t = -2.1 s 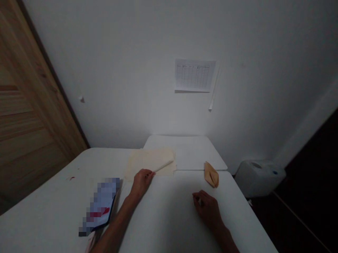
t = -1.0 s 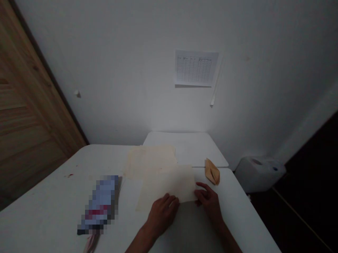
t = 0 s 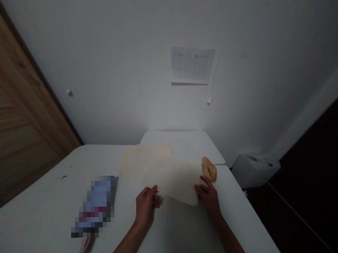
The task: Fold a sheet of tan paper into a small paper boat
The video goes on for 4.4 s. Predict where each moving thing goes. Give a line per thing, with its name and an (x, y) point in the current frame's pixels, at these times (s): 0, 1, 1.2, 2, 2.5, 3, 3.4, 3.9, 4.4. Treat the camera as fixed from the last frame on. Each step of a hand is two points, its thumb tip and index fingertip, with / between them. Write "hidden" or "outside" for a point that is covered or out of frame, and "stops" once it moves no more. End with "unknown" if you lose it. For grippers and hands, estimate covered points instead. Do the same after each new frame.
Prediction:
sheet of tan paper: (173, 180) (175, 193) (175, 193) (172, 197) (172, 199) (170, 198) (174, 196) (182, 207) (181, 213)
left hand: (157, 185)/(155, 192) (153, 186)/(149, 192) (152, 187)/(149, 193) (160, 189)/(154, 199) (166, 190)/(164, 200) (168, 192)/(167, 199) (169, 193)/(170, 197) (175, 197)/(173, 202) (171, 192)/(169, 199)
right hand: (196, 185)/(199, 177) (201, 187)/(200, 190) (201, 185)/(201, 190) (193, 191)/(187, 183) (179, 201)/(175, 190) (175, 199)/(173, 189) (184, 183)/(187, 173) (184, 190)/(184, 182) (179, 196)/(181, 187)

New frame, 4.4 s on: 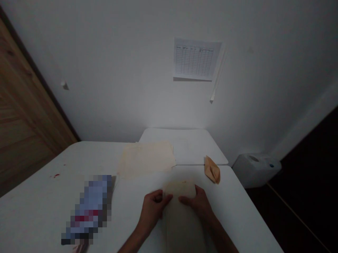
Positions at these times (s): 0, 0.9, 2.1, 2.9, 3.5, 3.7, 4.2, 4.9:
right hand: (181, 198)/(182, 188) (181, 197)/(183, 188) (181, 198)/(183, 189) (182, 197)/(183, 189) (184, 192)/(184, 188) (186, 188)/(185, 189) (191, 186)/(190, 188) (191, 186)/(190, 188)

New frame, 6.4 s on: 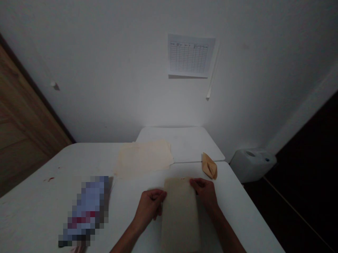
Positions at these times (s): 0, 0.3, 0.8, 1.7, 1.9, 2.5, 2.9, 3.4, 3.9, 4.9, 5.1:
sheet of tan paper: (180, 214) (179, 214) (175, 211) (176, 207) (176, 207) (176, 204) (177, 203) (176, 206) (177, 206) stops
left hand: (167, 191)/(167, 200) (167, 191)/(167, 200) (162, 193)/(162, 200) (163, 193)/(168, 189) (162, 193)/(167, 188) (162, 195)/(167, 188) (162, 195)/(167, 187) (162, 196)/(167, 188) (162, 195)/(167, 188) (163, 199)/(167, 187) (163, 212)/(167, 195)
right hand: (190, 180)/(189, 182) (190, 180)/(188, 182) (188, 182)/(186, 184) (187, 179)/(185, 180) (187, 179)/(185, 175) (188, 184)/(183, 179) (190, 194)/(184, 179) (188, 196)/(184, 186) (191, 197)/(187, 193) (197, 230)/(188, 199) (198, 233)/(188, 199)

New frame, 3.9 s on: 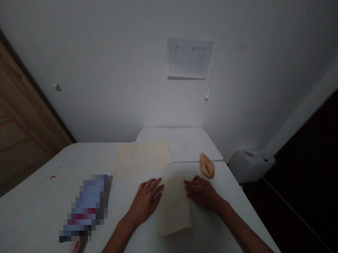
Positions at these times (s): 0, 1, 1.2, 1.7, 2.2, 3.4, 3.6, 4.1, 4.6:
sheet of tan paper: (175, 204) (175, 206) (175, 207) (174, 206) (175, 206) (181, 212) (182, 216) (184, 218) (185, 220)
left hand: (160, 194)/(165, 187) (161, 198)/(165, 186) (161, 210)/(166, 194) (161, 246)/(167, 223) (165, 240)/(168, 239) (170, 190)/(170, 200) (172, 191)/(171, 201) (169, 188)/(169, 194) (170, 191)/(170, 199)
right hand: (188, 196)/(185, 192) (193, 228)/(185, 198) (194, 231)/(186, 198) (195, 234)/(186, 198) (196, 226)/(190, 215) (194, 187)/(196, 196) (191, 187)/(192, 193) (189, 188)/(192, 196) (186, 191)/(187, 195)

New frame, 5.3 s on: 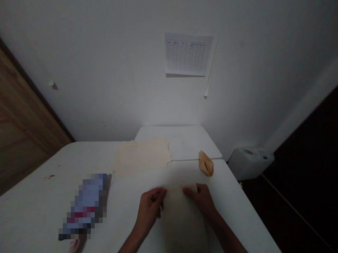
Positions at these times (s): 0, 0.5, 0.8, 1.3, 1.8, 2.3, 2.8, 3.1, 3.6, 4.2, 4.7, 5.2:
sheet of tan paper: (182, 218) (176, 216) (176, 216) (177, 217) (177, 215) (177, 216) (177, 215) (176, 207) stops
left hand: (167, 189)/(169, 195) (161, 187)/(164, 187) (160, 189)/(164, 188) (164, 193)/(171, 192) (165, 201)/(168, 191) (164, 202)/(168, 190) (163, 215)/(167, 190) (161, 205)/(166, 185) (162, 199)/(166, 183) (162, 199)/(166, 182) (163, 200)/(165, 183) (181, 201)/(183, 184)
right hand: (185, 189)/(186, 195) (182, 185)/(184, 189) (184, 187)/(184, 183) (187, 187)/(186, 180) (188, 188)/(184, 188) (190, 191)/(186, 185) (193, 221)/(187, 190) (191, 203)/(188, 197) (189, 200)/(187, 203) (194, 230)/(187, 198) (195, 232)/(183, 187) (194, 229)/(183, 181)

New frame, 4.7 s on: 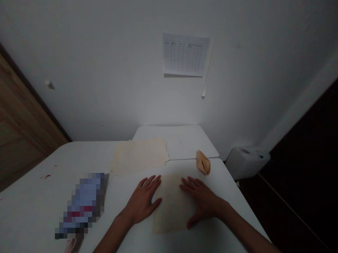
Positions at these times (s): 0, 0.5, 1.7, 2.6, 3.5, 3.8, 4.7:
sheet of tan paper: (172, 203) (173, 203) (172, 202) (171, 202) (174, 199) (172, 198) (174, 197)
left hand: (160, 199)/(163, 182) (178, 199)/(180, 183) (168, 195)/(168, 180) (164, 210)/(168, 201) (170, 198)/(172, 185) (171, 201)/(174, 184) (165, 202)/(163, 186)
right hand: (191, 230)/(180, 186) (190, 227)/(181, 180) (179, 201)/(175, 185) (177, 200)/(175, 183) (179, 194)/(175, 182) (176, 194)/(173, 180) (190, 186)/(191, 175)

